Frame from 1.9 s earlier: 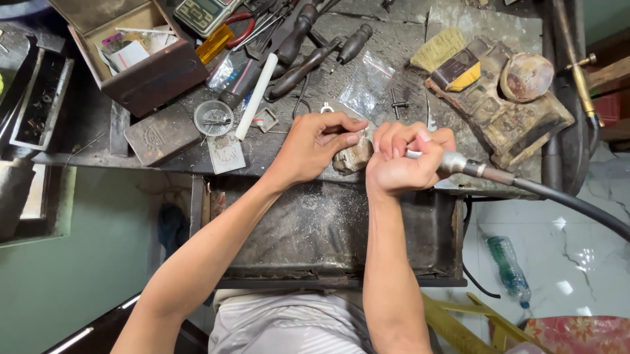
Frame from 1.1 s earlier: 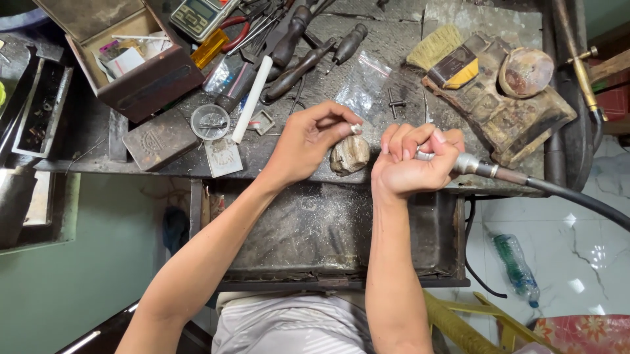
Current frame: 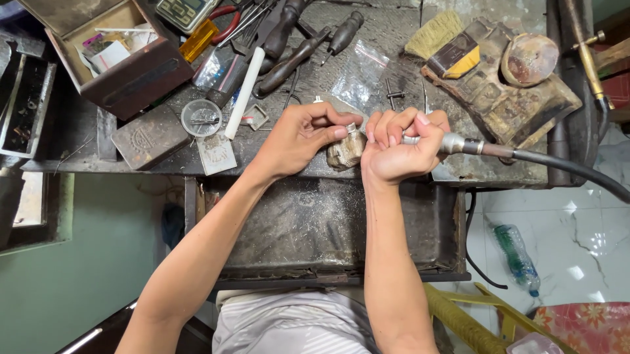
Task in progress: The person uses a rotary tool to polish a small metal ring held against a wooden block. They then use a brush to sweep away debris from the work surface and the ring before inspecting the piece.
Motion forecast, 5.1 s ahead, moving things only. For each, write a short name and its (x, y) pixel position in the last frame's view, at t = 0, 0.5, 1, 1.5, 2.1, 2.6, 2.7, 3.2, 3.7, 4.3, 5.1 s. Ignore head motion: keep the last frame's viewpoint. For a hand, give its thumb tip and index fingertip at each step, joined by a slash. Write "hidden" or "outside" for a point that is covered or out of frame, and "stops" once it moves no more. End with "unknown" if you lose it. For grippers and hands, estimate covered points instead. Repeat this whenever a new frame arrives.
right hand: (424, 116)/(419, 137) (416, 111)/(413, 132) (410, 109)/(409, 132) (409, 109)/(408, 132) (407, 110)/(407, 131) (413, 114)/(412, 135) (415, 115)/(416, 135) (411, 115)/(409, 134) (404, 111)/(406, 133) stops

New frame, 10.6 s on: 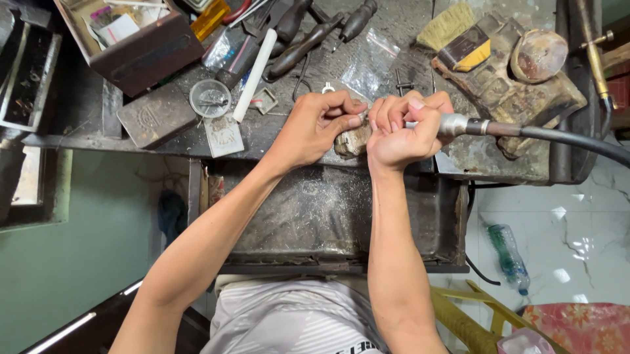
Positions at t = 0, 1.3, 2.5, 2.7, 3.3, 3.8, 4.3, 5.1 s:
small silver ring: (363, 116) (362, 116) (364, 115) (364, 115) (363, 118) (358, 113) (354, 108) (350, 94)
silver rotary tool handpiece: (449, 124) (447, 129) (451, 133) (449, 132) (439, 131) (480, 150) (468, 72) (446, 77)
flat brush with short yellow handle: (459, 43) (459, 43) (459, 43) (459, 43) (459, 43) (459, 43) (459, 43) (459, 27)
left hand: (362, 119)/(361, 119) (361, 119)/(362, 117) (361, 120)/(364, 115) (362, 119)/(364, 115) (361, 118)/(364, 117) (358, 119)/(364, 97) (348, 119)/(354, 82) (347, 100)/(351, 81)
right hand: (414, 100)/(414, 121) (413, 103)/(413, 122) (420, 107)/(419, 124) (416, 105)/(416, 123) (406, 105)/(408, 122) (457, 126)/(457, 134) (494, 57)/(461, 64) (437, 46)/(475, 2)

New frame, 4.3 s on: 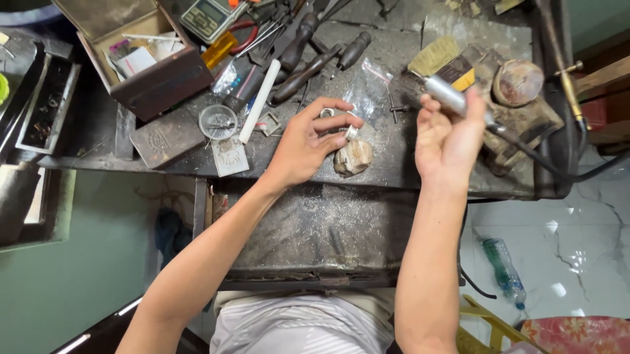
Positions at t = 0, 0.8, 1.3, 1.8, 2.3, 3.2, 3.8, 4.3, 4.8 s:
small silver ring: (351, 132) (348, 120) (339, 144) (313, 147) (334, 158) (321, 119) (328, 121) stops
silver rotary tool handpiece: (453, 99) (439, 103) stops
flat brush with short yellow handle: (447, 68) (444, 59) (444, 108) (390, 177) (403, 154) (435, 165) (436, 199) (437, 198) (442, 137)
left hand: (346, 142)/(351, 109) (344, 125)/(348, 108) (347, 153)/(351, 136) (321, 144)/(323, 139) (335, 167)/(340, 139) (317, 113)/(313, 99) (322, 154)/(310, 182) (346, 167)/(323, 202) (355, 98)/(372, 98)
right hand: (476, 86)/(446, 91) (425, 75)/(457, 38) (436, 111)/(491, 84) (383, 191)/(405, 175) (401, 165)/(424, 148) (428, 173)/(451, 157) (429, 207)/(447, 200) (431, 205)/(449, 198) (441, 145)/(463, 136)

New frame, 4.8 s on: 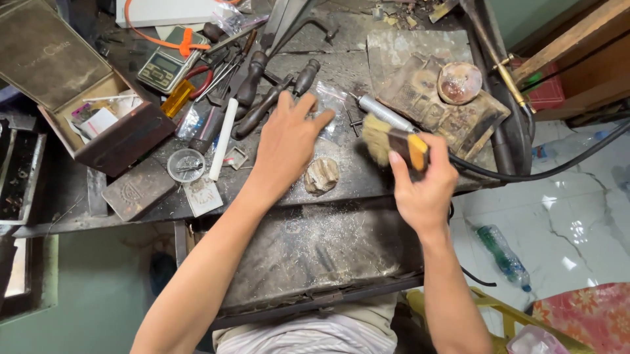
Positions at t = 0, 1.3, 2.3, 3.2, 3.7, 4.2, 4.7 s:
flat brush with short yellow handle: (397, 145) (345, 143) (385, 119) (358, 161) (361, 184) (337, 209) (381, 153)
small clear zip bag: (330, 103) hidden (289, 97) (305, 99) stops
dark workbench drawer: (305, 258) (305, 258) (305, 258) (305, 258) (305, 258) (308, 272) (308, 279)
left hand: (311, 122)/(326, 119) (300, 89)/(310, 90) (346, 121)/(347, 115) (308, 143)/(310, 136) (334, 281)/(328, 260) (310, 325)/(331, 313) (324, 259)/(327, 238)
right hand: (397, 152)/(415, 141) (374, 148)/(341, 136) (404, 134)/(395, 114) (383, 176)/(355, 159) (384, 202)/(359, 188) (361, 224)/(335, 210) (402, 167)/(383, 150)

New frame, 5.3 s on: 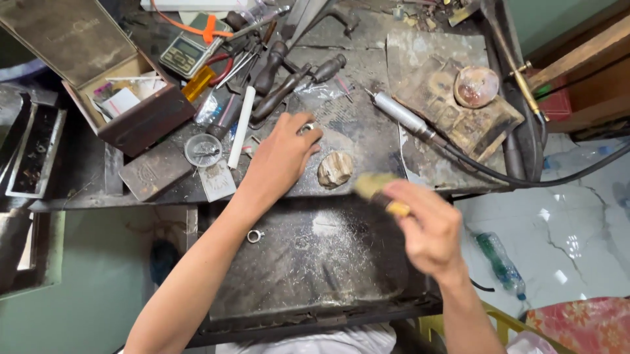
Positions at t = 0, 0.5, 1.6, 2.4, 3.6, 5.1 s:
small silver ring: hidden hidden (261, 148) (250, 157) (248, 161) (288, 173)
small silver ring: (307, 128) hidden (266, 143) (253, 149) (255, 154) (297, 168)
flat brush with short yellow handle: (380, 194) (384, 168) (293, 145) (287, 183) hidden (323, 154)
left hand: (316, 147)/(319, 136) (304, 135)/(303, 129) (258, 153)/(271, 151) (240, 166)/(253, 163) (256, 169)/(266, 156) (300, 176)/(301, 154)
right hand: (395, 209)/(382, 192) (389, 176)/(372, 159) (322, 141)/(295, 135) (315, 176)/(277, 180) (302, 167)/(290, 135) (342, 161)/(319, 148)

